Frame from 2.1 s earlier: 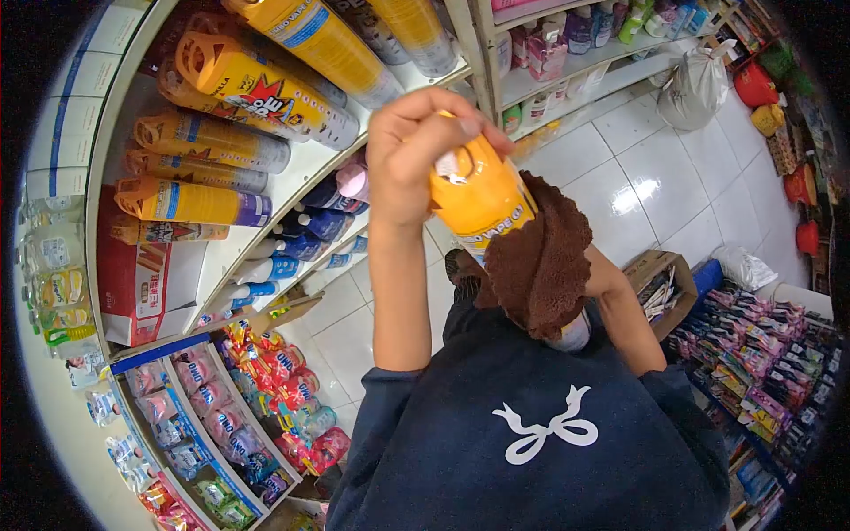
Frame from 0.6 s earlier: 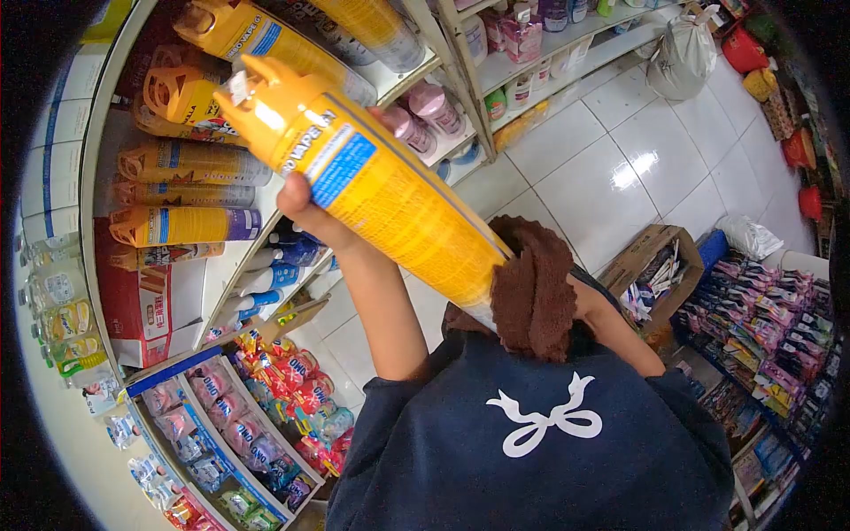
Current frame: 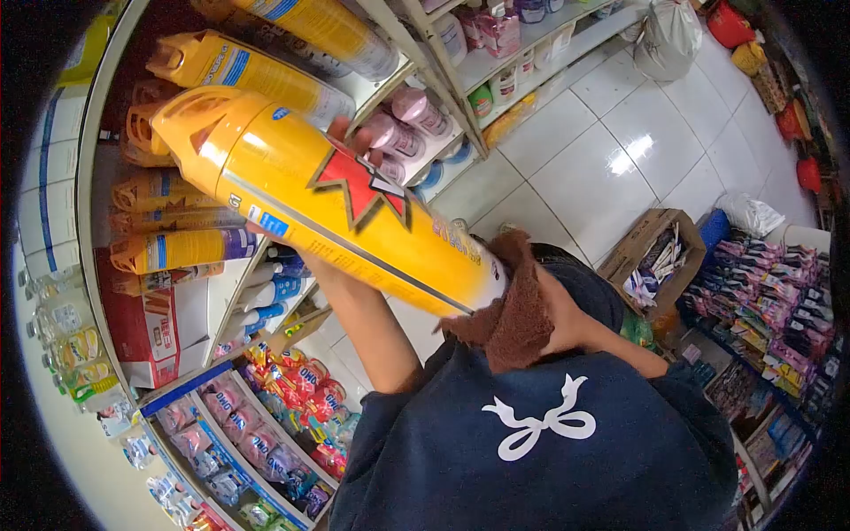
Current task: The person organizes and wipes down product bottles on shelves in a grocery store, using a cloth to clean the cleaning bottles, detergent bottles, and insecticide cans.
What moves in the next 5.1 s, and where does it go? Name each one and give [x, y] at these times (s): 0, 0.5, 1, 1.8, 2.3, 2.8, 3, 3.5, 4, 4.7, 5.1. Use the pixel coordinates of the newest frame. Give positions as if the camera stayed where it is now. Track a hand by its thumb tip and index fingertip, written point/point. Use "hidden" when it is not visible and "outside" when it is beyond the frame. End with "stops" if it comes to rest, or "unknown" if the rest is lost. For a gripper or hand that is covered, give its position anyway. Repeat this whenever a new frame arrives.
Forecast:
yellow insecticide spray can: [339, 206] [377, 180] [256, 258] [197, 243] [189, 216] [186, 196] stops
brown cloth: [511, 308] [475, 294] [391, 294] [326, 199] [403, 189] [416, 188] [376, 95] outside outside outside [268, 163]
yellow insecticide spray can: [325, 27] [325, 27] [325, 27] [325, 27] [325, 27] [325, 27] [325, 27] hidden hidden [358, 74] [369, 103]
left hand: [236, 250]/[304, 126] [383, 247]/[381, 145] [250, 293]/[270, 209] [171, 245]/[164, 248] [197, 196]/[172, 215] [178, 207]/[158, 210] [176, 229]/[158, 230] [189, 244]/[178, 247] [200, 240]/[190, 230] [310, 207]/[314, 178] [393, 249]/[408, 179]
right hand: [509, 361]/[503, 253] [480, 330]/[473, 238] [404, 333]/[381, 253] [325, 193]/[330, 189] [415, 177]/[408, 178] [426, 180]/[429, 169] [380, 102]/[398, 71] outside [228, 0]/outside outside [269, 158]/[270, 82]

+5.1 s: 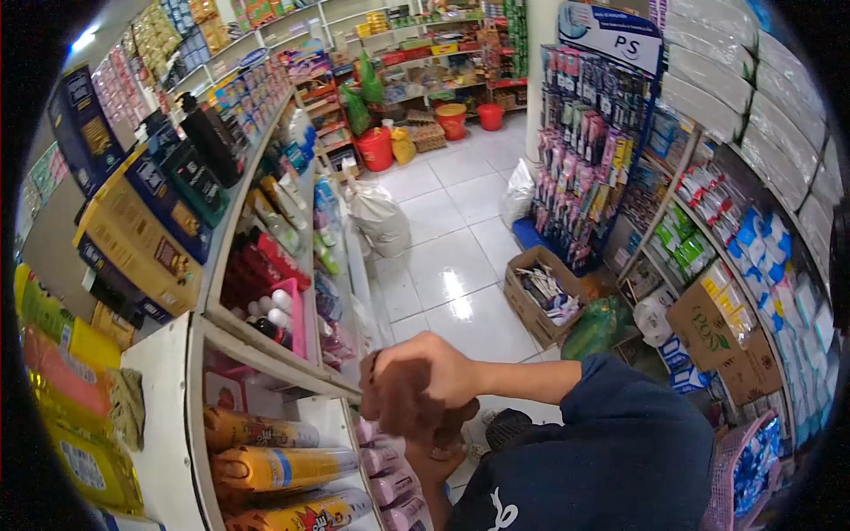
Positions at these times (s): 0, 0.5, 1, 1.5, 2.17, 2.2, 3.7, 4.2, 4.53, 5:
brown cloth: [409, 402] [407, 395] [435, 425] [310, 426] [343, 423] [343, 422] [410, 127] [418, 93] [412, 72] [427, 70]
yellow insecticide spray can: [379, 405] [395, 418] [424, 339] [293, 365] [304, 402] [302, 408] hidden hidden hidden hidden
left hand: [465, 448]/[425, 424] [476, 456]/[450, 427] [431, 451]/[389, 429] [427, 504]/[419, 505] [418, 453]/[414, 453] [418, 446]/[414, 446] [386, 113]/[387, 117] [392, 93]/[392, 96] [398, 82]/[399, 84] [402, 72]/[404, 76]
right hand: [407, 401]/[382, 382] [376, 410]/[347, 381] [404, 422]/[386, 394] [294, 433]/[285, 391] [353, 427]/[331, 405] [359, 425]/[337, 404] [415, 127]/[416, 123] [417, 92]/[419, 93] [418, 71]/[418, 71] [426, 69]/[429, 70]

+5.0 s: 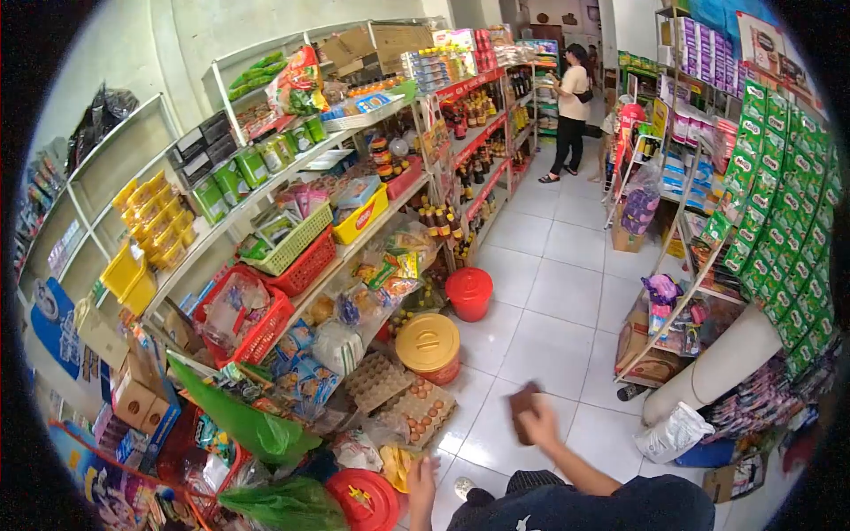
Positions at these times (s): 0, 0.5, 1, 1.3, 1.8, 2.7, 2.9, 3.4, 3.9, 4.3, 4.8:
brown cloth: [525, 412] [452, 446] [442, 425] [448, 427] [448, 430] [452, 448] [453, 465] [455, 455] [463, 440] [475, 420] [445, 427]
left hand: [425, 458]/[430, 455] [430, 436]/[444, 431] [422, 432]/[417, 425] [446, 439]/[435, 419] [437, 429]/[439, 418] [439, 432]/[454, 429] [440, 453]/[455, 451] [445, 442]/[457, 438] [469, 452]/[469, 444] [465, 437]/[461, 428] [443, 439]/[445, 429]
right hand: [521, 414]/[522, 403] [448, 458]/[450, 455] [452, 439]/[454, 425] [450, 438]/[451, 423] [452, 430]/[451, 422] [465, 436]/[460, 415] [461, 453]/[447, 420] [464, 446]/[459, 437] [474, 433]/[475, 428] [487, 428]/[489, 418] [459, 443]/[458, 440]

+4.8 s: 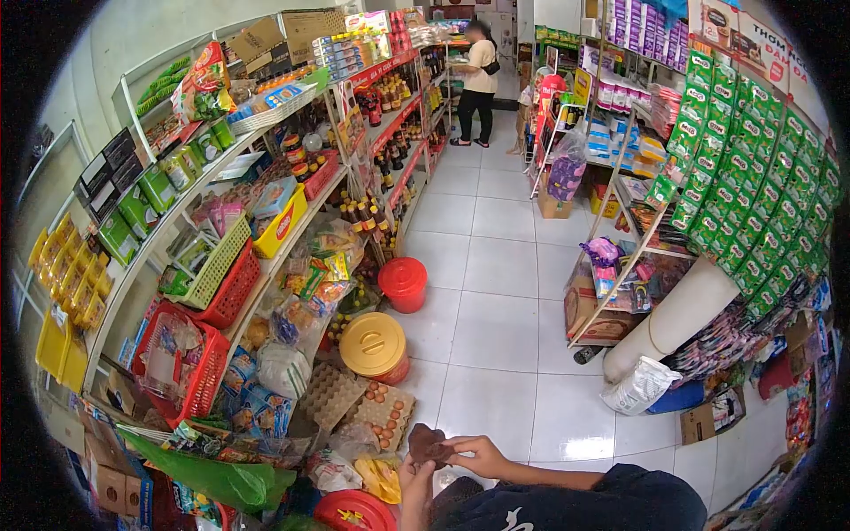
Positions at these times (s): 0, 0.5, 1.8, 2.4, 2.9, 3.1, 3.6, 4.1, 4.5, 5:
brown cloth: [428, 446] [399, 453] [332, 242] [396, 261] [286, 300] [279, 297] [355, 290] [388, 294] [378, 391] [448, 395]
green tin can: [117, 239] [117, 239] [117, 225] [185, 308] [293, 314] [282, 322] [107, 266] [107, 236] [112, 248] [112, 248]
left hand: [430, 460]/[427, 448] [409, 455]/[398, 450] [135, 222]/[102, 228] [208, 305]/[174, 300] [308, 319]/[277, 295] [301, 324]/[265, 302] [124, 247]/[94, 269] [122, 226]/[94, 248] [209, 273]/[185, 258] [451, 406]/[446, 408]
right hand: [448, 460]/[445, 457] [418, 468]/[417, 465] [334, 243]/[331, 236] [397, 258]/[397, 255] [296, 295]/[277, 283] [291, 298]/[274, 290] [356, 289]/[356, 287] [389, 288]/[387, 297] [373, 383]/[383, 391] [446, 385]/[447, 393]

